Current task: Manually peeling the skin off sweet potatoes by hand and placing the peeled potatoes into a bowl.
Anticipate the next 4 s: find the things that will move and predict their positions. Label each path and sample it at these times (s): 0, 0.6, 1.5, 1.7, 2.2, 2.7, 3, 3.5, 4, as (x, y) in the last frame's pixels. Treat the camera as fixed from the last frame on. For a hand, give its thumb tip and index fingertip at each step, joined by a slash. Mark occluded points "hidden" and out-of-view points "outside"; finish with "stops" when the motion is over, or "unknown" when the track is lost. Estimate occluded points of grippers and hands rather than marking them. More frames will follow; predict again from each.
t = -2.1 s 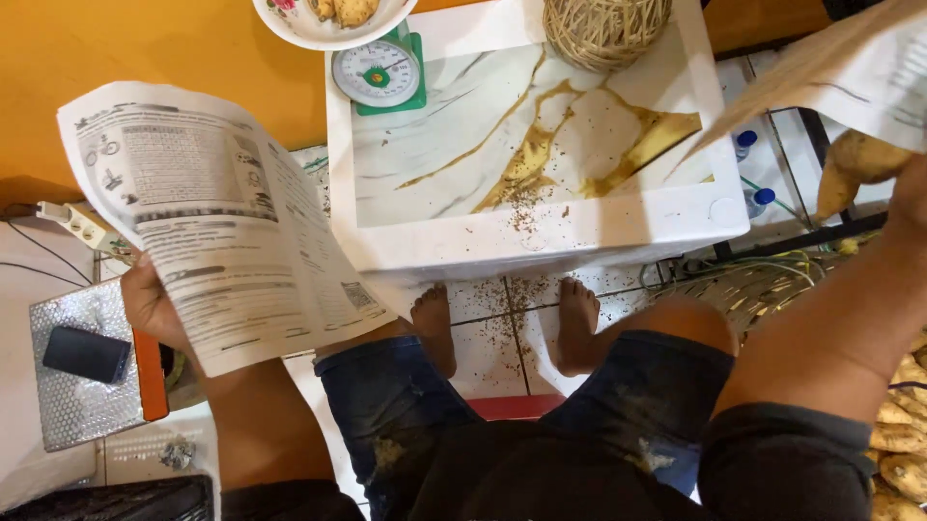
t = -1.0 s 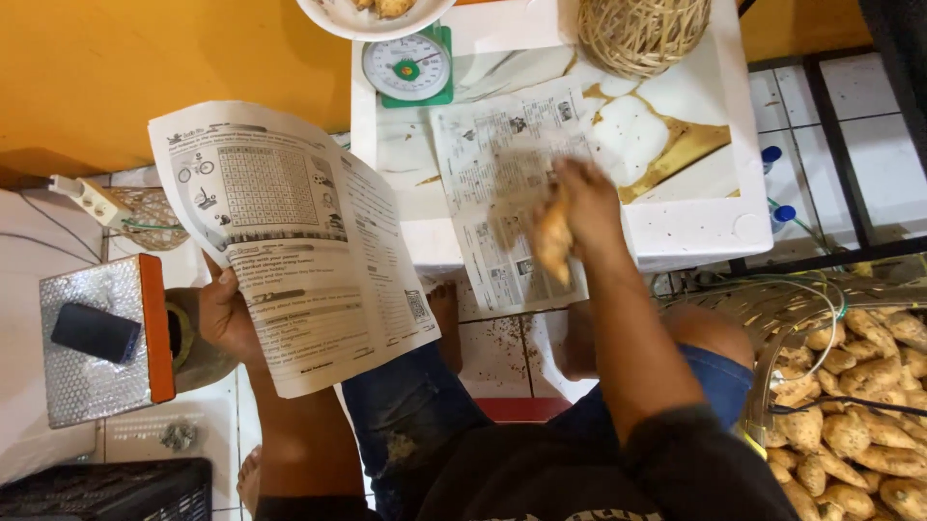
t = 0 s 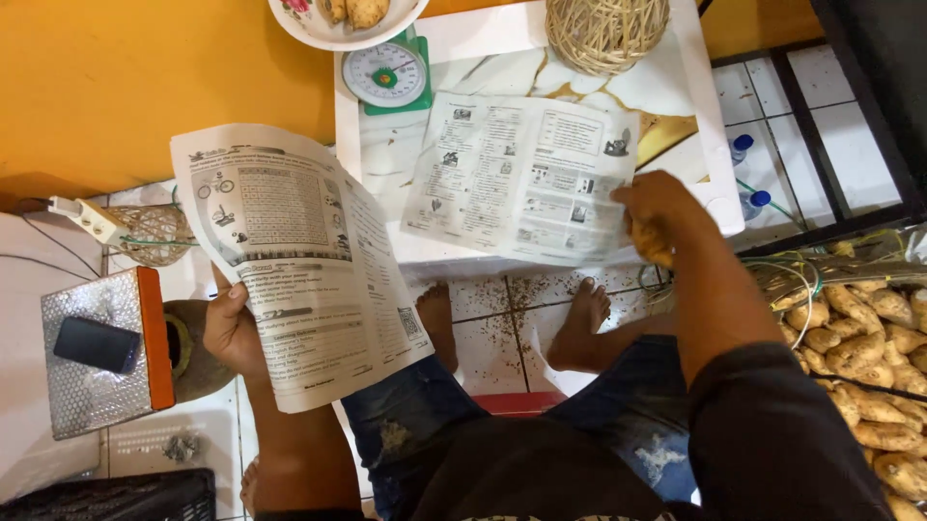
curved sweet potato: (650, 242) (632, 204) (590, 175) (579, 167) (589, 184) stops
printed paper with word-search puzzle: (304, 263) (345, 260) (417, 265) (420, 263) (418, 268) (442, 311) (485, 298) (511, 317) (552, 272)
left hand: (239, 286)/(232, 225) (294, 288)/(292, 225) (338, 298)/(342, 232) (331, 301)/(337, 237) (325, 303)/(333, 243) (379, 307)/(372, 261) (416, 321)/(390, 315) (466, 343)/(473, 283) (466, 310)/(486, 300)
right hand: (614, 200)/(629, 231) (618, 134)/(637, 132) (557, 139)/(558, 133) (553, 151)/(553, 145) (554, 197)/(524, 181) (505, 294)/(533, 279) (573, 296)/(574, 297) (569, 302)/(553, 304) (587, 256)/(580, 264)

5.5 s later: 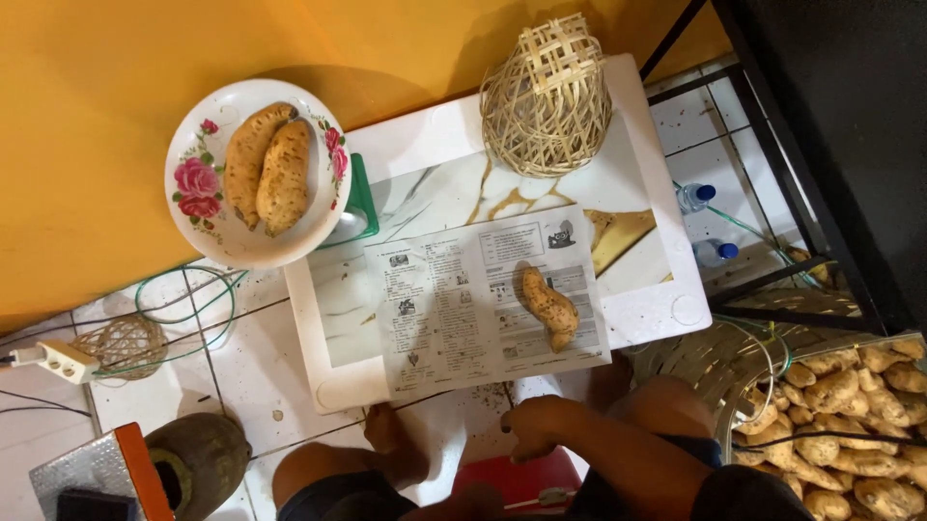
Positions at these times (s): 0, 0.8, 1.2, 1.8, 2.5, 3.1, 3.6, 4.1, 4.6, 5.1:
curved sweet potato: (549, 305) (549, 305) (546, 298) (539, 319) (520, 338) (502, 344) (498, 337) (493, 326) (477, 338) (491, 368)
left hand: outside (489, 483)/(484, 469) (474, 490)/(474, 448) (484, 401)/(478, 365) (497, 399)/(494, 351) (477, 383)/(486, 349) (495, 394)/(471, 350) (472, 368)/(464, 335) (447, 372)/(458, 328) (467, 383)/(492, 353)
right hand: (521, 462)/(511, 429) (478, 453)/(484, 438) (542, 353)/(555, 319) (524, 368)/(549, 333) (507, 394)/(511, 364) (513, 367)/(505, 346) (508, 356)/(505, 333) (492, 376)/(505, 357) (505, 376)/(499, 361) (509, 365)/(495, 357)

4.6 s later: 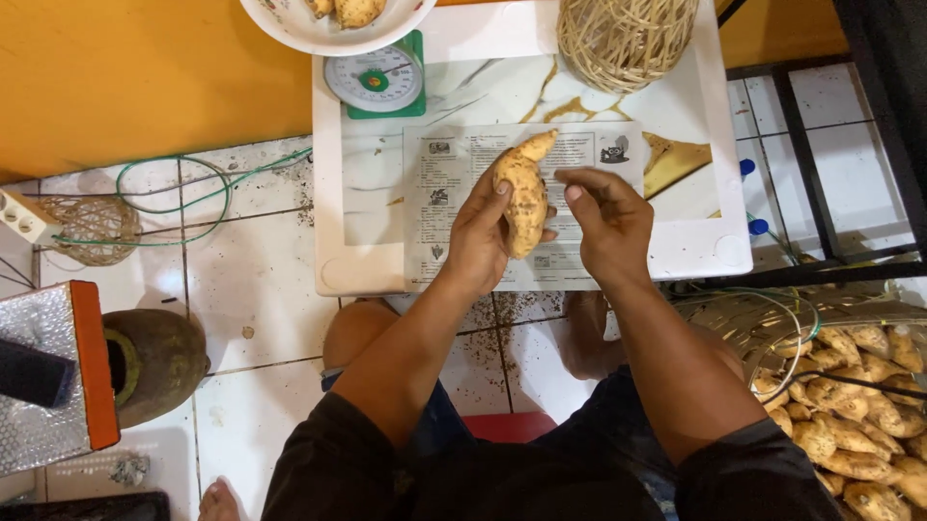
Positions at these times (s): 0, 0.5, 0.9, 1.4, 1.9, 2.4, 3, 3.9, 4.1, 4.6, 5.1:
curved sweet potato: (523, 191) (536, 225) (527, 212) (524, 184) (525, 192) (519, 200) (527, 197) (548, 192) stops
left hand: (506, 180)/(516, 151) (523, 203)/(545, 192) (531, 201)/(524, 200) (500, 170)/(495, 164) (508, 168)/(506, 142) (497, 155)/(506, 148) (501, 164)/(511, 142) (524, 194)/(532, 135) (522, 198)/(526, 140) (528, 192)/(526, 142) (536, 193)/(537, 155)
right hand: (571, 191)/(567, 174) (583, 168)/(564, 165) (555, 192)/(553, 173) (540, 233)/(553, 166) (518, 235)/(542, 183) (522, 242)/(539, 191) (526, 241)/(542, 190) (544, 239)/(559, 185) (542, 244)/(555, 186) (546, 230)/(554, 183) (551, 219)/(544, 189)

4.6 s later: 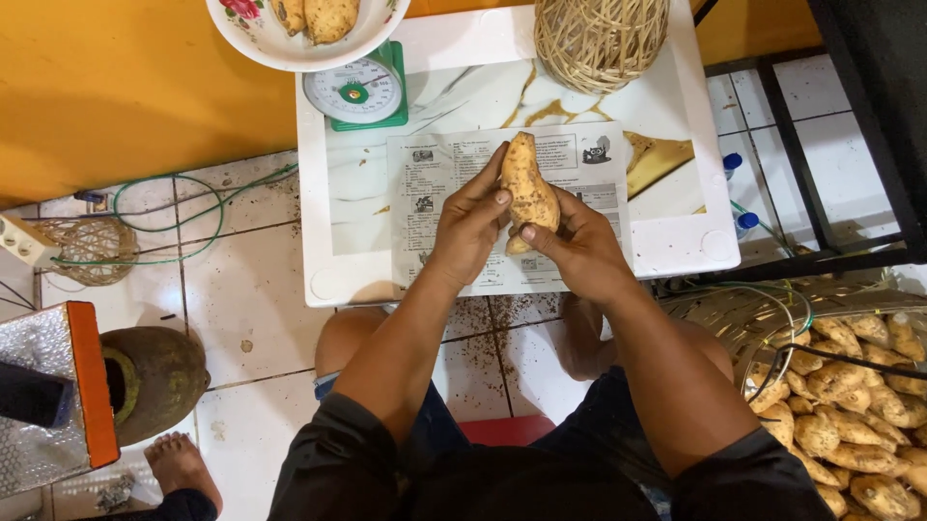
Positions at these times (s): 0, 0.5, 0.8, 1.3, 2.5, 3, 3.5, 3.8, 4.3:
curved sweet potato: (527, 191) (524, 192) (508, 193) (499, 191) (506, 195) (499, 197) (506, 200) stops
left hand: (507, 197)/(503, 149) (515, 198)/(515, 162) (493, 183)/(497, 167) (475, 175)/(486, 164) (484, 182)/(491, 173) (484, 183)/(482, 175) (502, 194)/(494, 176) (490, 194)/(495, 173) (492, 197)/(495, 166)
right hand: (525, 234)/(532, 188) (529, 223)/(522, 193) (545, 201)/(535, 236) (532, 208)/(527, 188) (542, 200)/(533, 184) (531, 210)/(528, 191) (530, 234)/(527, 187) (528, 225)/(522, 180) (535, 226)/(518, 179)

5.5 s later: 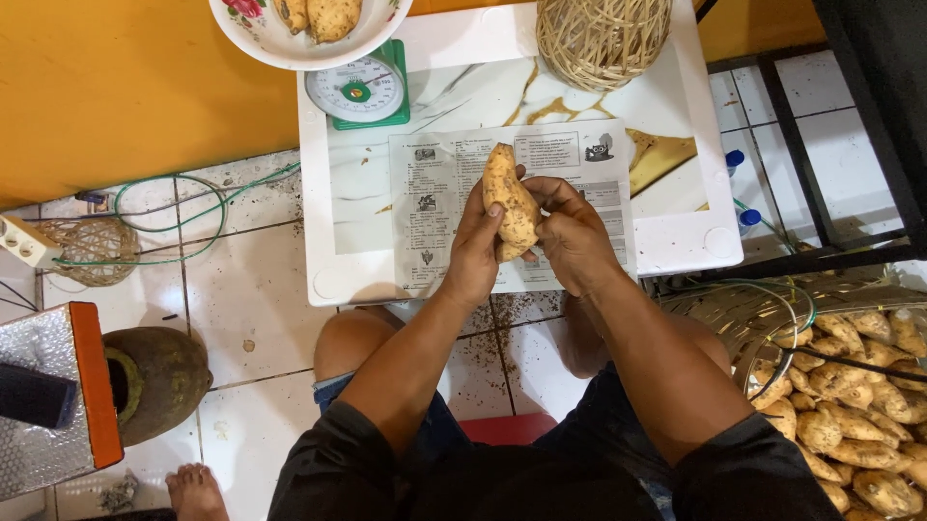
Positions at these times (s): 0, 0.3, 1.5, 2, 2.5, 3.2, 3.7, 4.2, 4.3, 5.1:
left hand: (496, 202)/(499, 164) (502, 208)/(503, 168) (494, 197)/(508, 170) (487, 189)/(507, 164) (495, 192)/(508, 166) (483, 190)/(499, 163) (496, 202)/(512, 171) (496, 206)/(514, 174) (494, 205)/(513, 171) (468, 178)/(492, 186)
right hand: (541, 231)/(524, 183) (540, 226)/(527, 185) (534, 233)/(515, 186) (529, 234)/(511, 184) (538, 227)/(518, 182) (539, 230)/(507, 187) (541, 228)/(514, 189) (542, 235)/(516, 191) (538, 228)/(515, 192) (557, 195)/(546, 203)

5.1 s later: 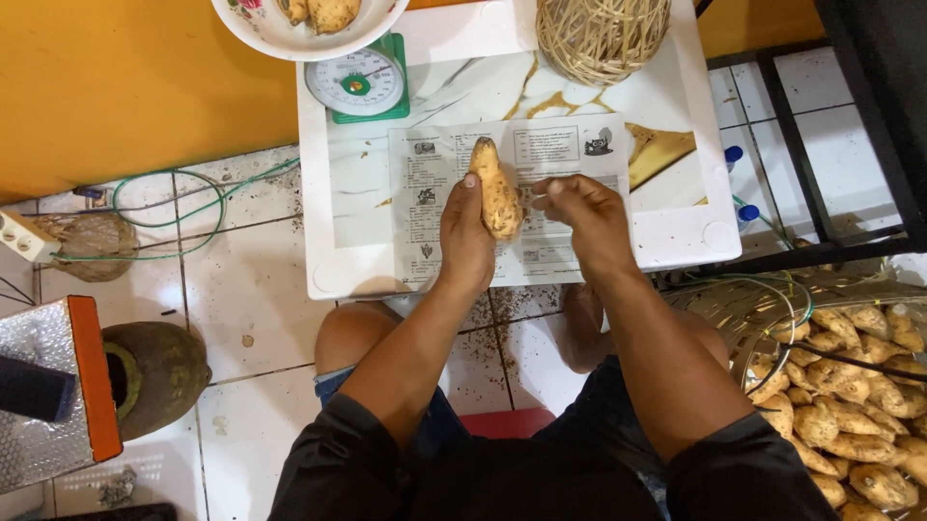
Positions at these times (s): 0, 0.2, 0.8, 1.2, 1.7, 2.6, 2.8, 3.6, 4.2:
curved sweet potato: (495, 190) (502, 189) (510, 194) (508, 196) (509, 196) (515, 199) (515, 198) (521, 207) (521, 205)
left hand: (467, 174)/(492, 182) (475, 181)/(493, 185) (491, 191)/(500, 189) (486, 191)/(498, 188) (488, 195)/(496, 186) (489, 198)/(500, 181) (490, 199)/(503, 180) (502, 205)/(513, 179) (499, 205)/(512, 178)
right hand: (556, 191)/(546, 199) (519, 223)/(519, 180) (535, 210)/(519, 178) (534, 226)/(514, 181) (534, 228)/(515, 184) (538, 214)/(517, 182) (541, 225)/(516, 185) stops

